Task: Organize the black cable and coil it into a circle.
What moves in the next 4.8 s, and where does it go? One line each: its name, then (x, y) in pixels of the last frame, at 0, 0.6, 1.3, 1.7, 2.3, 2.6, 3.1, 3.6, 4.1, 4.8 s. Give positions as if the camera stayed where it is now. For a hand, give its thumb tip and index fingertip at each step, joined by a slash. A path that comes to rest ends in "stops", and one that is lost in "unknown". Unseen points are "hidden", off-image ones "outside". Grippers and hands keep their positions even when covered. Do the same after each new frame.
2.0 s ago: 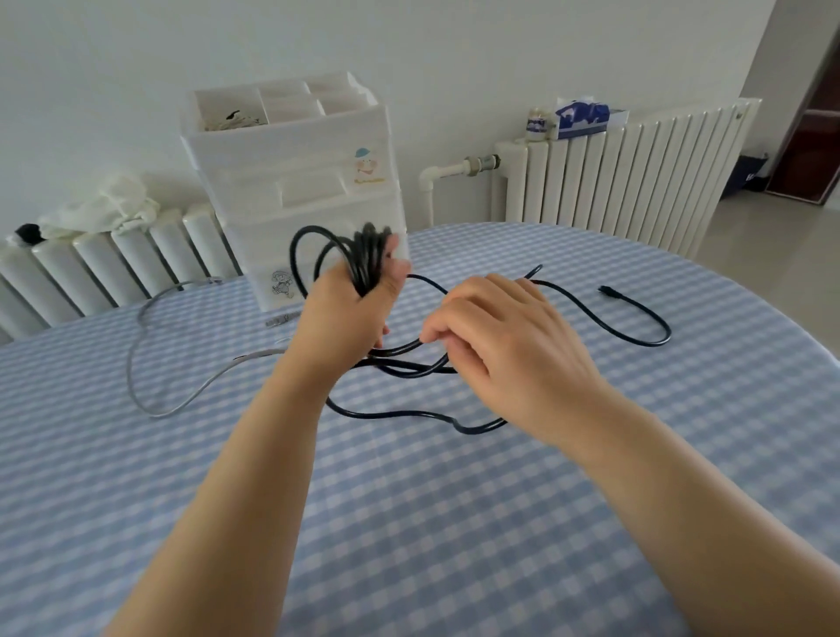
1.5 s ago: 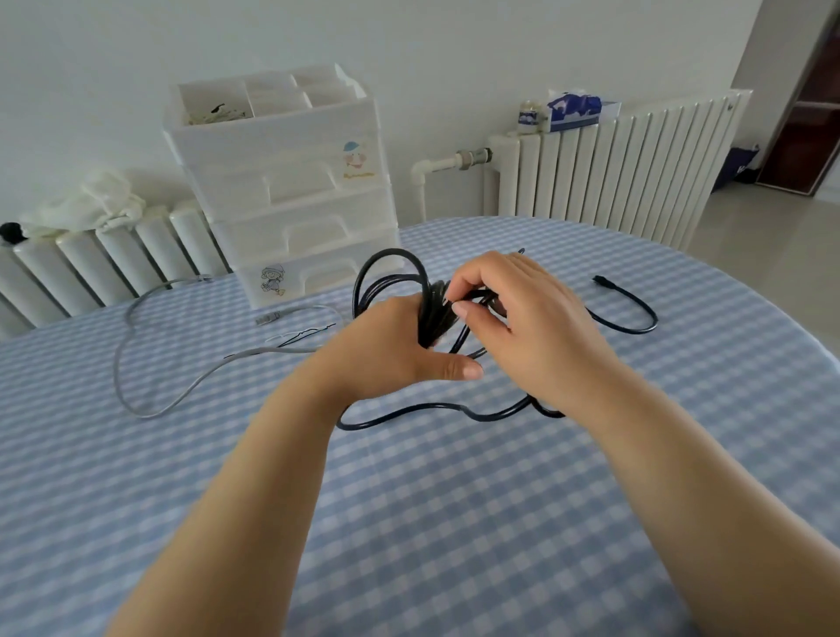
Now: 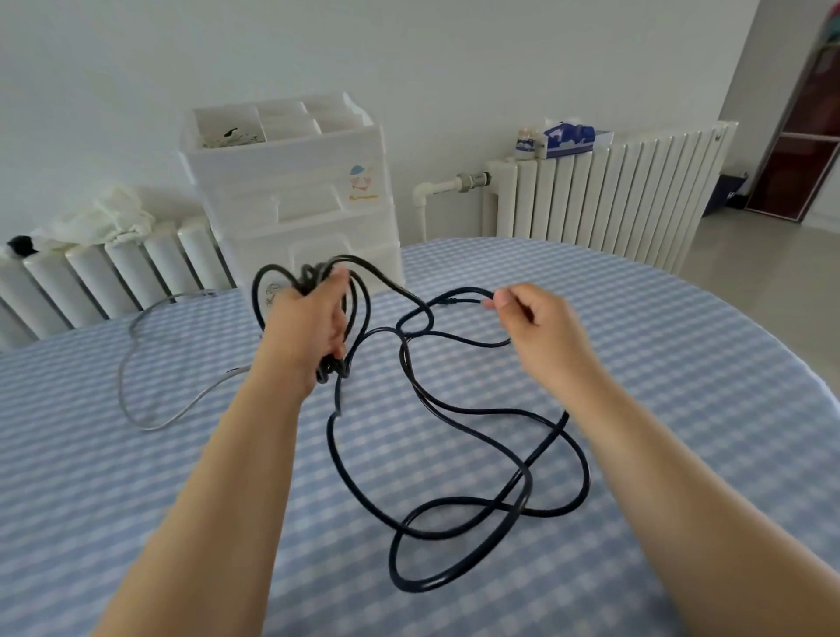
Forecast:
black cable: (357, 322) (403, 348) (429, 368) (415, 352) (416, 317) (395, 310) (367, 316) (362, 311) (410, 310) (390, 321)
left hand: (340, 267)/(328, 308) (389, 288)/(372, 327) (409, 302)/(376, 350) (380, 289)/(340, 324) (340, 229)/(341, 287) (287, 216)/(328, 268) (269, 253)/(308, 293) (258, 229)/(323, 260) (458, 304)/(426, 332) (413, 276)/(406, 336)
right hand: (496, 291)/(484, 304) (526, 250)/(547, 247) (442, 392)/(434, 306) (466, 343)/(460, 348) (473, 301)/(483, 349) (415, 382)/(406, 370) (483, 295)/(471, 281) (431, 373)/(436, 391) (423, 410)/(404, 414) (417, 350)/(427, 349)

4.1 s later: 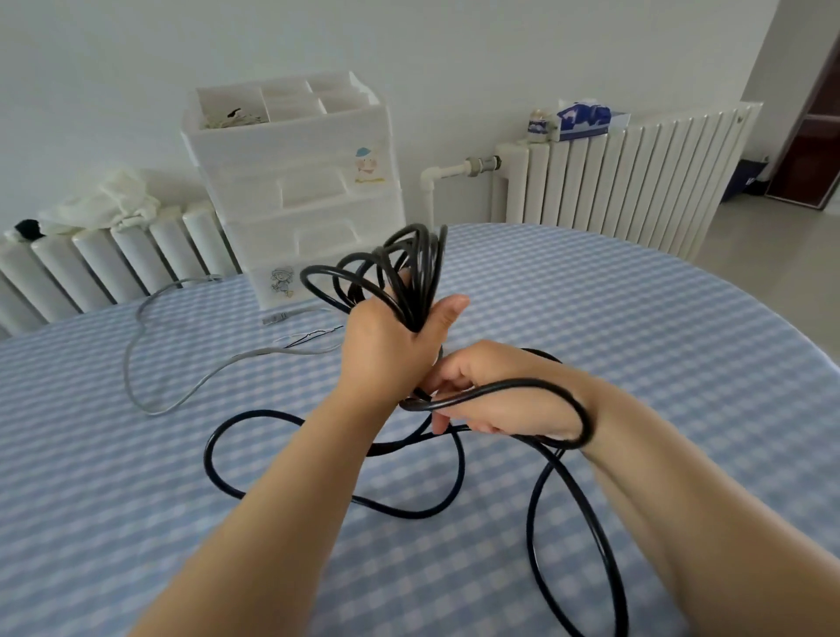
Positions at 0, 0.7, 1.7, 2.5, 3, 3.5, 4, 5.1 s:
black cable: (415, 296) (395, 307) (450, 344) (461, 361) (479, 402) (471, 368) (403, 312) (368, 279)
left hand: (465, 290)/(431, 319) (419, 261)/(410, 323) (443, 365)/(394, 371) (424, 279)/(415, 308) (442, 299)/(461, 319) (416, 267)/(474, 277) (321, 226)/(378, 213) (260, 199)/(316, 175)
right hand: (428, 399)/(408, 402) (422, 337)/(433, 336) (569, 259)/(573, 239) (458, 368)/(429, 338) (470, 271)/(467, 344) (465, 325)/(438, 329) (512, 330)/(519, 304) (440, 340)/(447, 346)

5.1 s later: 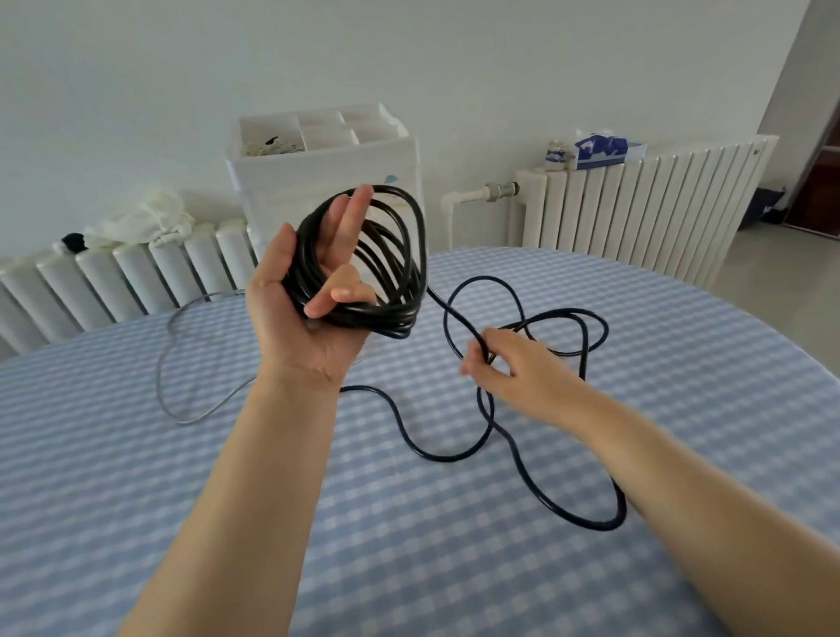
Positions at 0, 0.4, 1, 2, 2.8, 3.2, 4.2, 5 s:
black cable: (400, 302) (363, 286) (361, 272) (441, 341) (388, 295) (333, 293) (464, 365) (502, 345)
left hand: (308, 227)/(361, 207) (263, 233)/(303, 213) (394, 257)/(396, 235) (432, 306)/(408, 336) (325, 242)/(334, 245) (254, 257)/(268, 251) (459, 305)/(484, 386) (458, 312)/(426, 330)
right hand: (465, 362)/(471, 368) (504, 327)/(510, 332) (463, 392)/(462, 387) (511, 339)/(532, 329) (496, 352)/(480, 312) (483, 378)/(479, 382) (482, 330)/(509, 354) (459, 360)/(436, 365)

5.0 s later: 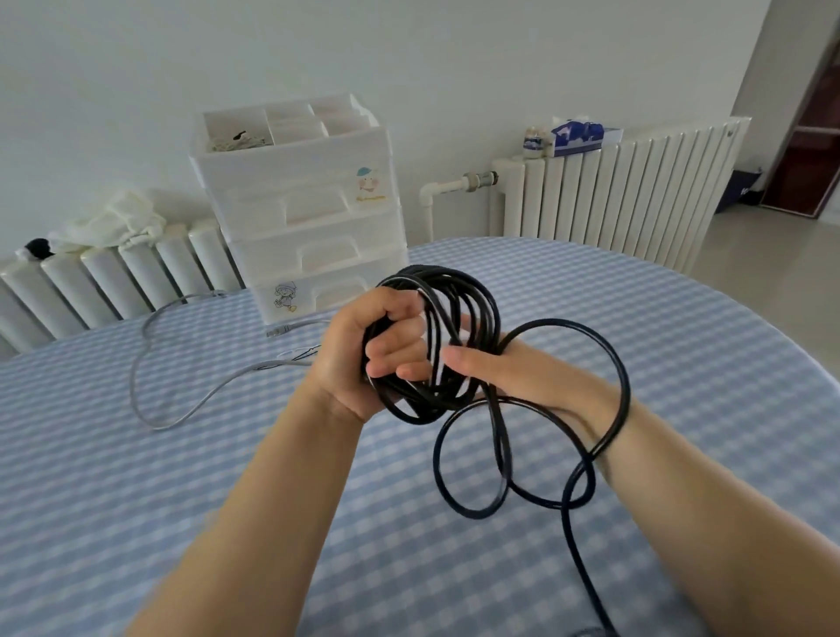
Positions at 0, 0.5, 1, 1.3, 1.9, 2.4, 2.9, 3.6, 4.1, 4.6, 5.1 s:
black cable: (472, 335) (478, 386) (446, 364) (461, 363) (371, 308) (354, 287) (449, 366) (417, 351) (358, 364) (364, 320) (321, 306)
left hand: (427, 303)/(395, 322) (433, 316)/(393, 331) (424, 301)/(388, 337) (417, 281)/(385, 326) (314, 272)/(302, 301) (384, 267)/(403, 286) (473, 309)/(468, 389) (413, 286)/(401, 335) (316, 291)/(335, 336) (282, 254)/(294, 298) (251, 252)/(251, 286)
right hand: (428, 352)/(410, 358) (454, 327)/(457, 337) (472, 316)/(480, 314) (490, 303)/(487, 318) (470, 335)/(457, 360) (436, 361)/(461, 428) (510, 248)/(486, 307) (501, 262)/(465, 284) (499, 400)/(499, 390) (407, 356)/(432, 320) (478, 352)/(481, 367)

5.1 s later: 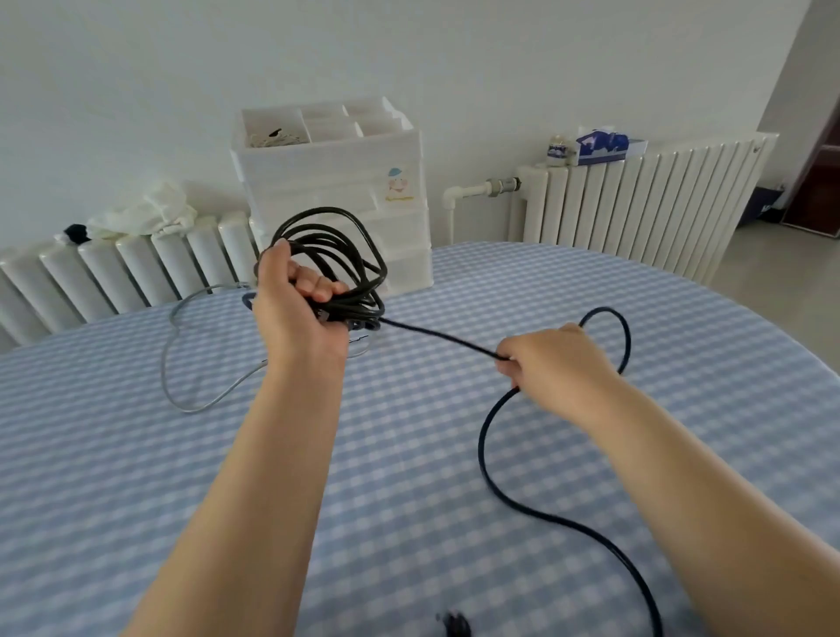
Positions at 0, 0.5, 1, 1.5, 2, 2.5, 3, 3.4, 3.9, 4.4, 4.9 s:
black cable: (357, 299) (435, 293) (485, 352) (470, 370) (544, 393) (529, 388) (473, 336) (417, 310) (429, 328) (437, 336) (452, 336)
left hand: (296, 244)/(295, 277) (483, 291)/(444, 340) (523, 352)/(499, 421) (494, 430)/(468, 405) (539, 421)/(541, 414) (510, 397)/(504, 395) (478, 328)/(473, 343) (407, 312)/(407, 319) (408, 328)/(400, 333) (438, 319)/(440, 328) (462, 320)/(456, 335)
right hand: (505, 352)/(507, 368) (452, 382)/(460, 412) (462, 406)/(488, 428) (479, 405)/(475, 338) (502, 308)/(481, 346) (487, 317)/(485, 346) (485, 333)/(467, 313) (604, 251)/(592, 260) (564, 305)/(551, 323) (492, 310)/(484, 307) (503, 306)/(497, 304)

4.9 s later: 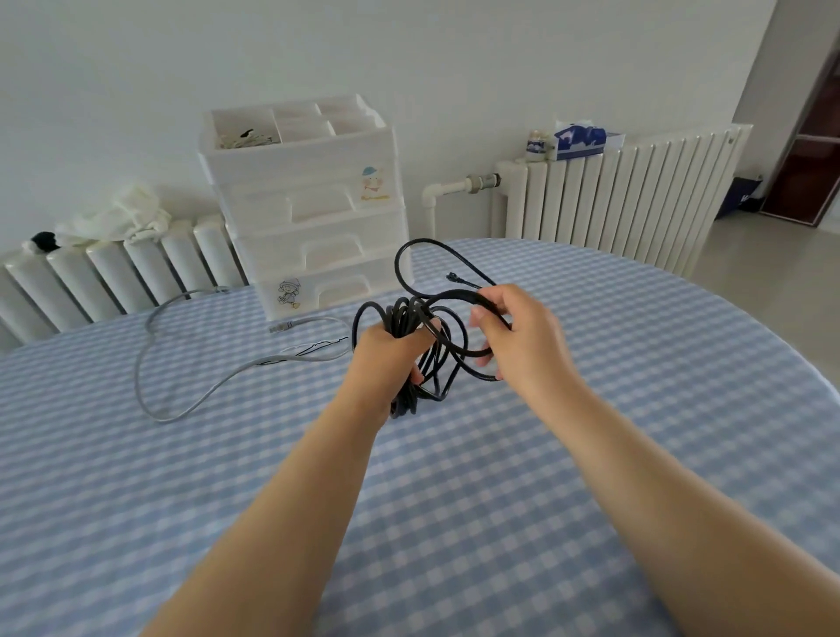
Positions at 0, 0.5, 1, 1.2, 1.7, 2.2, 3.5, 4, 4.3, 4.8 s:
black cable: (427, 335) (398, 335) (392, 320) (379, 326) (376, 310) (363, 322) (410, 323) (446, 374) (426, 358) (390, 299)
left hand: (436, 318)/(431, 334) (389, 309)/(394, 316) (377, 299)/(392, 313) (367, 303)/(380, 317) (376, 301)/(369, 317) (357, 325)/(355, 334) (411, 298)/(403, 323) (455, 352)/(413, 359) (416, 315)/(378, 342) (328, 246)/(336, 270)
right hand: (476, 304)/(470, 302) (537, 271)/(539, 286) (556, 296)/(560, 284) (519, 301)/(504, 304) (458, 322)/(451, 287) (663, 262)/(620, 258) (439, 330)/(452, 265) (448, 314)/(471, 307) (509, 280)/(496, 294) (485, 328)/(489, 336)

